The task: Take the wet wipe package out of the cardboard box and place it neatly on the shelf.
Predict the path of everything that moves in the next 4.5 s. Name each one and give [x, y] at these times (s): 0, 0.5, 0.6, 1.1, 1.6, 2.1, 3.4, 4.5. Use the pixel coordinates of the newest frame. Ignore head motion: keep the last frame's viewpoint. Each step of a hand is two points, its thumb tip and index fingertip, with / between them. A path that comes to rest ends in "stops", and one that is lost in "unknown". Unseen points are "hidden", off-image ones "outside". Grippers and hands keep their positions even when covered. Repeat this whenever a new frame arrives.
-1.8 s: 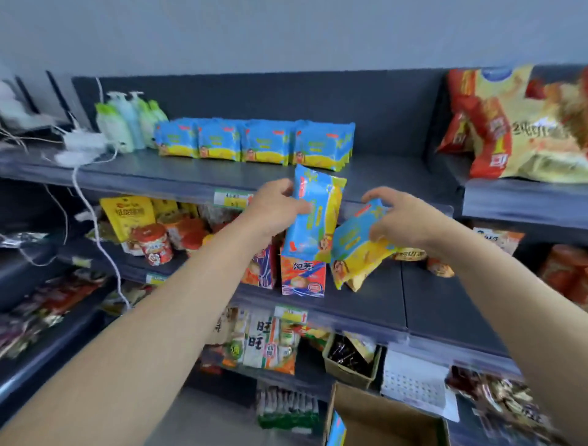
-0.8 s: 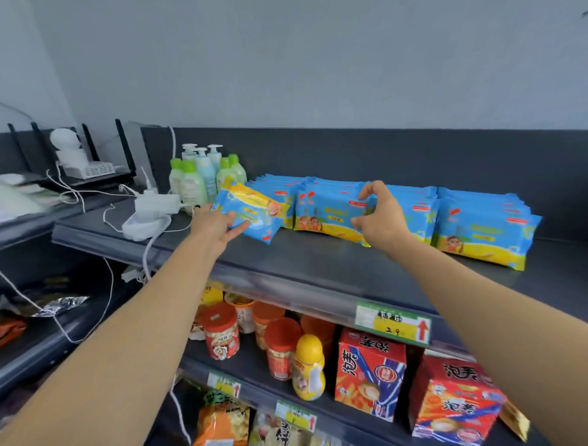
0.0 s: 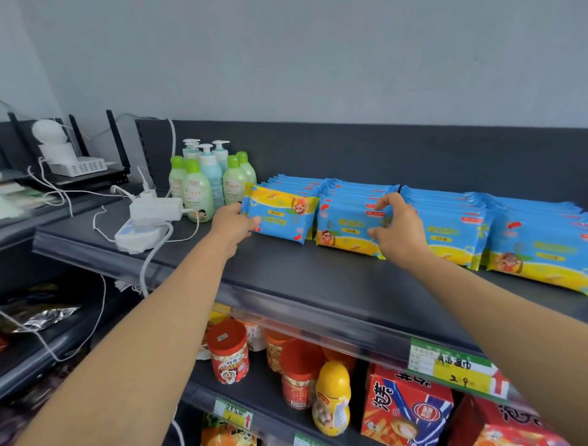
blue and yellow wet wipe pack: [280, 213] [259, 201] [263, 201] [281, 215] [279, 215] [285, 219] stops
left hand: [257, 220]/[255, 211] [251, 191]/[250, 170] [259, 190]/[264, 173] [286, 205]/[297, 192] [295, 212]/[299, 191] [449, 321]/[459, 300] outside outside
right hand: [372, 228]/[376, 210] [374, 227]/[375, 205] [374, 227]/[375, 204] [372, 226]/[370, 204] [377, 227]/[385, 196] [516, 340]/[505, 310] outside outside

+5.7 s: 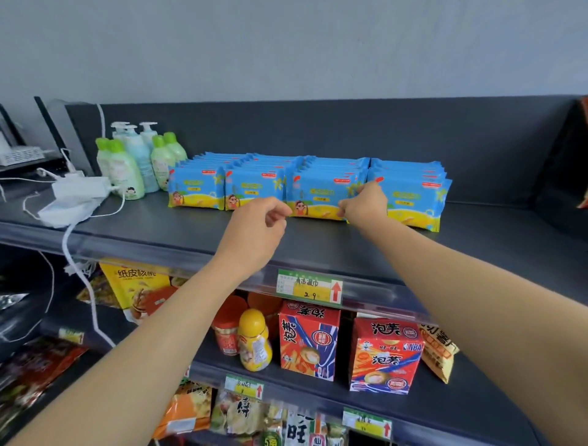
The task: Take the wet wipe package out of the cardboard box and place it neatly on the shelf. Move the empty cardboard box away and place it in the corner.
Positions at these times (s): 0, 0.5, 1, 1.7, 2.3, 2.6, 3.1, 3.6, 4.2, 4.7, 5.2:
blue and yellow wet wipe pack: [322, 195] [338, 211] hidden hidden hidden hidden hidden hidden hidden hidden hidden
left hand: [281, 216]/[291, 212] [366, 273]/[377, 266] outside outside outside outside unknown
right hand: [343, 206]/[361, 193] [415, 242]/[404, 236] outside outside outside outside unknown

